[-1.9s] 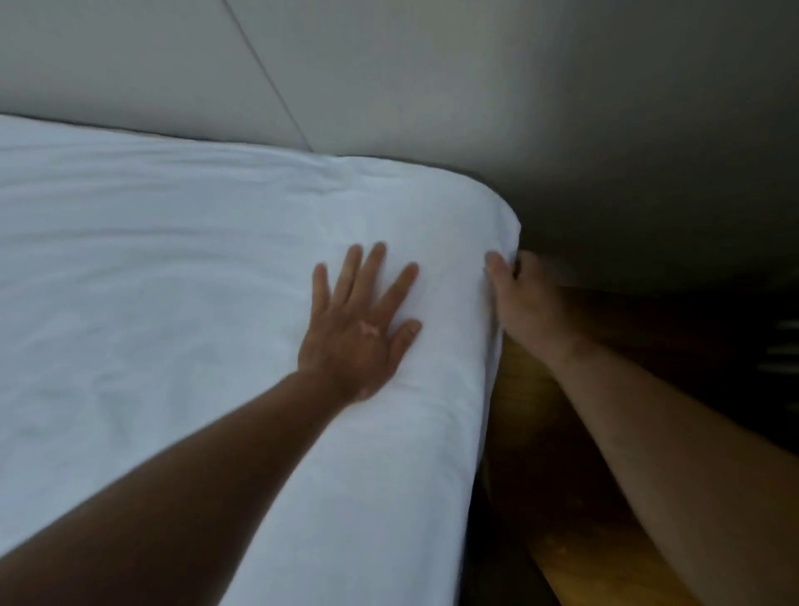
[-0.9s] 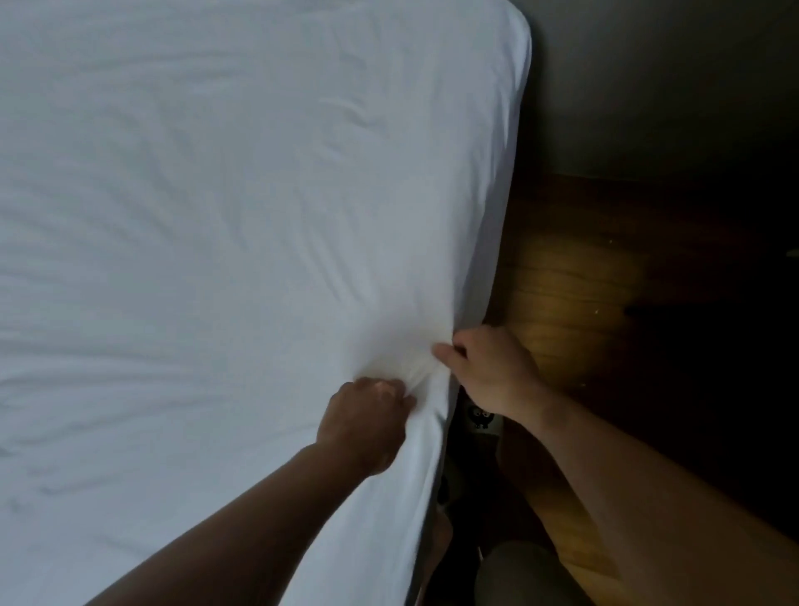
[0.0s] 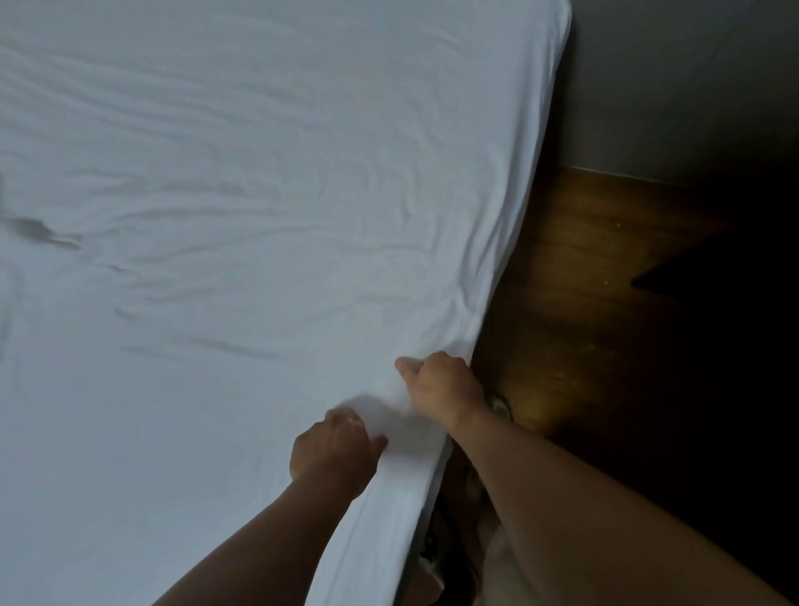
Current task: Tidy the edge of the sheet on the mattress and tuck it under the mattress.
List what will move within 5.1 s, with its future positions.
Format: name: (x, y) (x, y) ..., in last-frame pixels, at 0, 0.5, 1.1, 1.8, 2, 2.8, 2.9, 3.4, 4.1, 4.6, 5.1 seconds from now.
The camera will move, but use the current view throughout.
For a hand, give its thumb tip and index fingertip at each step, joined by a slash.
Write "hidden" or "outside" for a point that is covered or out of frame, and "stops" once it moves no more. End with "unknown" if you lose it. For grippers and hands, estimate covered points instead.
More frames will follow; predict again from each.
white bed sheet: (225, 256) (269, 285) (274, 320) (180, 435) (212, 437) (141, 539) (132, 567) (161, 603) (202, 552) outside outside
left hand: (385, 429)/(351, 415) (385, 415)/(374, 433) (427, 459)/(402, 470) (363, 557)/(346, 559) (387, 556)/(369, 551) outside outside outside outside outside outside
right hand: (400, 358)/(419, 384) (405, 363)/(431, 389) (431, 381)/(456, 412) (376, 505)/(392, 531) (396, 506)/(410, 529) outside outside outside (409, 581)/(420, 579) outside outside

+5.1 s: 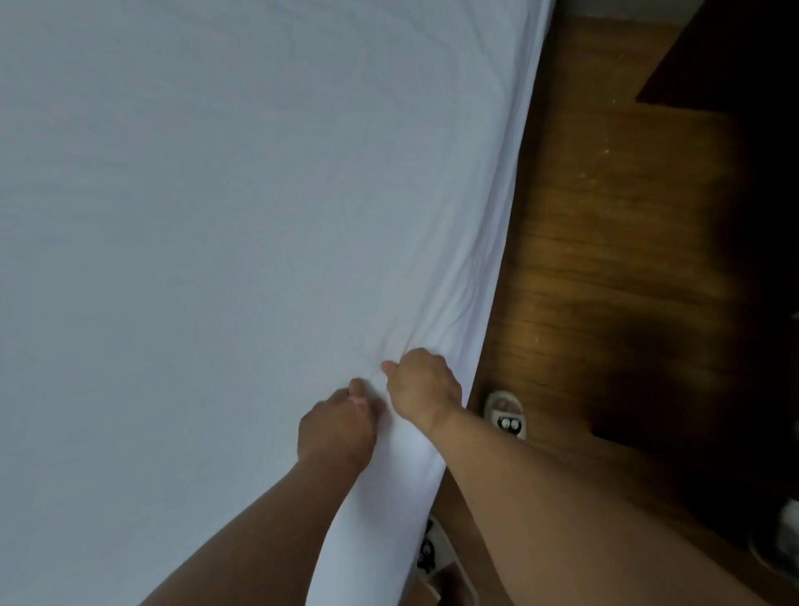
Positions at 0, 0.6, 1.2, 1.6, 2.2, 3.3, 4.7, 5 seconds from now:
white bed sheet: (225, 244) (245, 315) (228, 349) (203, 400) (158, 484) (148, 558) (64, 504) (26, 468)
left hand: (376, 394)/(361, 393) (396, 407)/(379, 424) (366, 492)/(354, 508) (375, 530)/(357, 539) outside outside outside/(75, 595) outside
right hand: (388, 359)/(400, 377) (414, 376)/(420, 404) (408, 448)/(434, 482) (401, 488)/(410, 526) outside outside outside outside

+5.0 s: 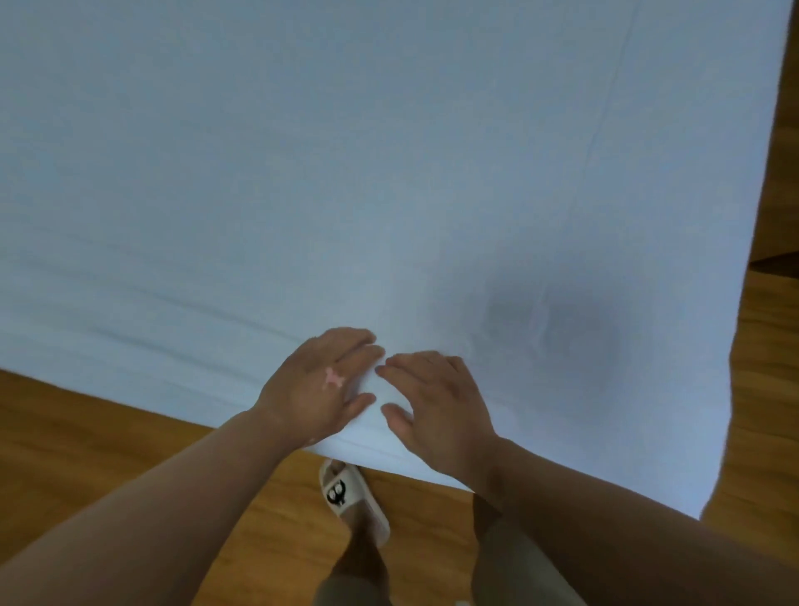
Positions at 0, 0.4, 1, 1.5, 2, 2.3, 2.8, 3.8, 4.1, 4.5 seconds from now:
white bed sheet: (362, 187) (317, 196) (304, 201) (273, 208) (167, 191) (160, 202) (121, 201) (1, 171) outside outside
left hand: (369, 397)/(376, 350) (317, 379)/(324, 377) (282, 423)/(298, 380) (182, 377)/(195, 367) (144, 394)/(165, 382) (71, 352)/(77, 333) (79, 356)/(83, 353) outside outside outside
right hand: (390, 405)/(385, 373) (368, 384)/(364, 389) (310, 428)/(317, 398) (240, 395)/(240, 391) (190, 414)/(200, 391) (126, 374)/(132, 363) (99, 377)/(117, 378) (19, 322)/(30, 320) (11, 332)/(25, 330) outside

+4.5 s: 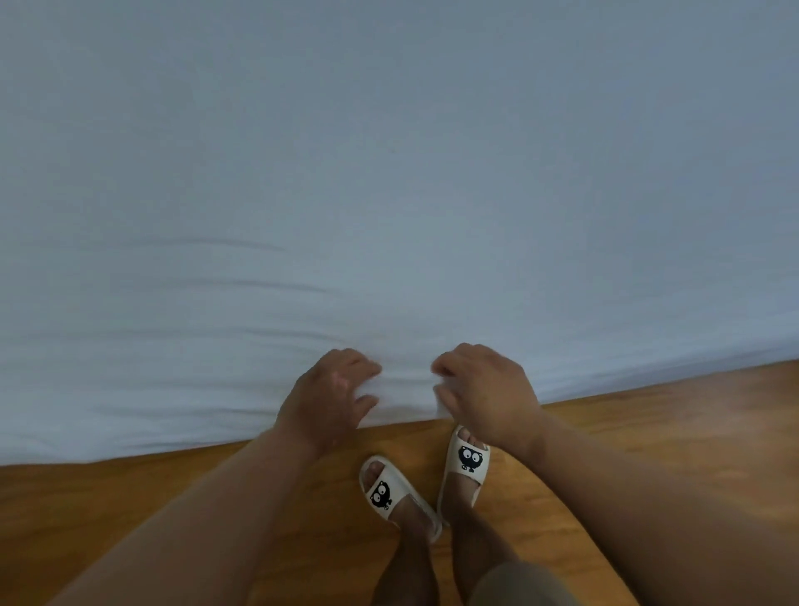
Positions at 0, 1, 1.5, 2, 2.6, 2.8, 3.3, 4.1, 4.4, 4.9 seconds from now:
white bed sheet: (399, 181) (291, 211) (253, 208) (227, 215) (151, 222) (120, 212) (101, 239) (25, 221) (6, 220) (30, 212)
left hand: (370, 401)/(373, 373) (259, 384)/(271, 385) (160, 414)/(173, 377) (145, 389)/(155, 393) (84, 428)/(97, 391) (20, 428)/(30, 385) (27, 388)/(49, 381) outside outside outside
right hand: (443, 384)/(439, 374) (312, 394)/(312, 391) (216, 429)/(220, 397) (206, 408)/(208, 409) (144, 436)/(151, 410) (82, 424)/(84, 398) (81, 403)/(88, 396) outside outside outside

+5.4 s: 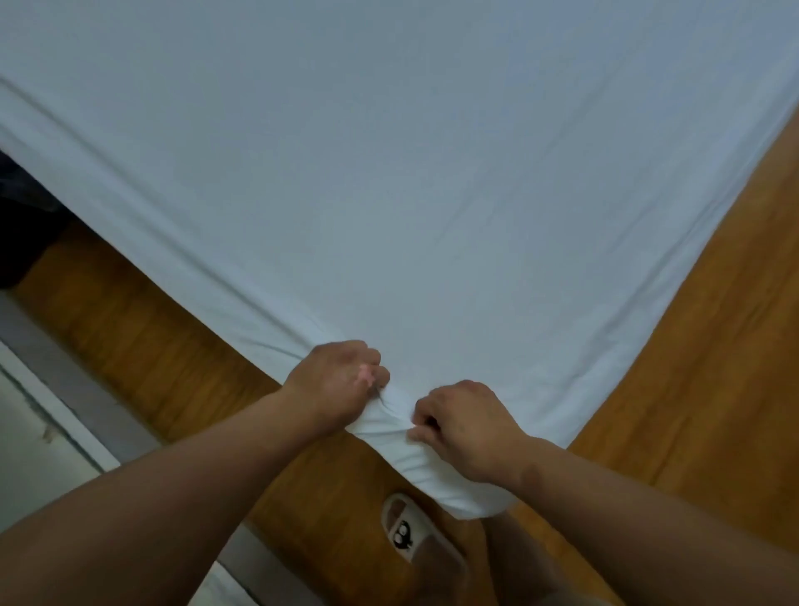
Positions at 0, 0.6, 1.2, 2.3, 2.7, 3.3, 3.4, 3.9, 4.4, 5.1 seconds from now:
white bed sheet: (393, 175) (337, 134) (295, 131) (226, 58) (214, 38) outside outside outside outside outside
left hand: (365, 388)/(370, 394) (262, 313)/(287, 297) (251, 270)/(263, 281) (150, 195)/(160, 203) (139, 205)/(159, 217) (56, 126)/(77, 125) (52, 120)/(69, 121) (67, 115)/(77, 128) (47, 128)/(60, 128) outside
right hand: (404, 421)/(421, 429) (320, 397)/(338, 371) (303, 326)/(306, 329) (198, 254)/(195, 253) (165, 236)/(177, 242) (94, 177)/(95, 172) (85, 167)/(78, 163) (95, 159)/(90, 161) (61, 160)/(64, 161) (32, 114)/(36, 117)

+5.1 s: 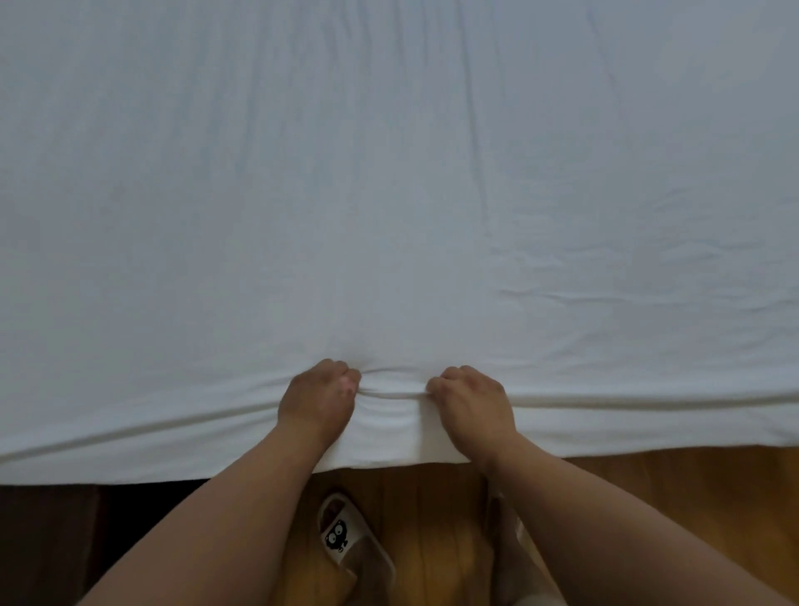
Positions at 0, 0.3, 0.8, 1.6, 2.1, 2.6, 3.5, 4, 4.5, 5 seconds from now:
white bed sheet: (399, 206) (370, 225) (348, 207) (258, 195) (179, 241) (164, 248) (53, 241) outside outside outside
left hand: (328, 403)/(341, 405) (344, 394)/(355, 393) (274, 430)/(282, 396) (218, 432)/(225, 427) (110, 426)/(113, 422) (107, 438)/(116, 430) outside outside outside outside
right hand: (448, 397)/(439, 400) (439, 398)/(440, 404) (354, 437)/(347, 420) (276, 438)/(268, 428) (183, 437)/(177, 442) (145, 441)/(155, 436) (31, 446)/(50, 445) outside outside outside

